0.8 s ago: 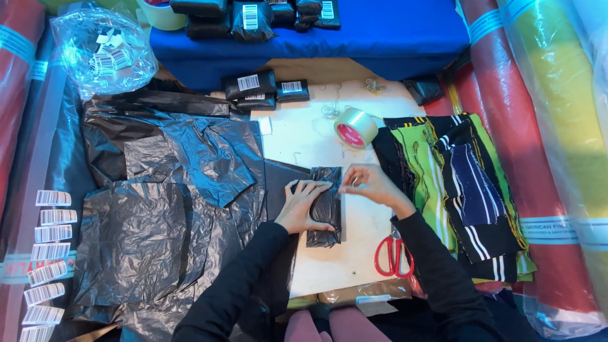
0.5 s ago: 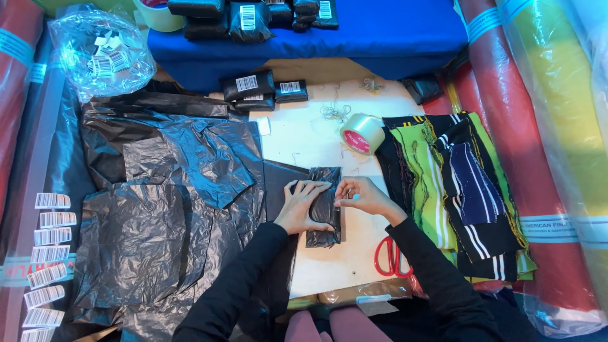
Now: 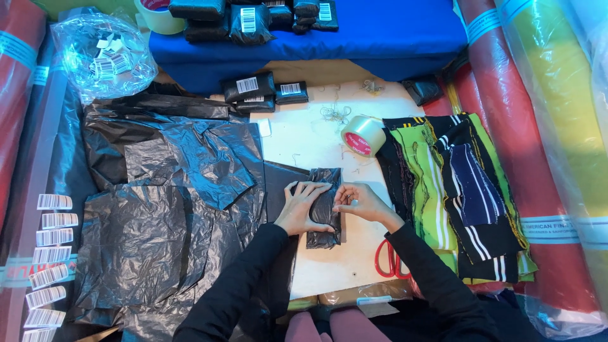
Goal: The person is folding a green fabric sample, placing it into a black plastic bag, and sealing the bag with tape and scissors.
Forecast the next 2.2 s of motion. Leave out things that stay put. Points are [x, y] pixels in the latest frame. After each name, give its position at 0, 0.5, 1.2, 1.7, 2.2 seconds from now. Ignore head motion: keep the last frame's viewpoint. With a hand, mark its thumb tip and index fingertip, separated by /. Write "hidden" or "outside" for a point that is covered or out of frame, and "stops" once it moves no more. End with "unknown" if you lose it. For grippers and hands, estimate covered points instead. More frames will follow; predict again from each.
right hand: [333, 209]/[333, 201] [335, 209]/[335, 200] [334, 209]/[333, 187] [333, 202]/[330, 208] [335, 191]/[330, 194]

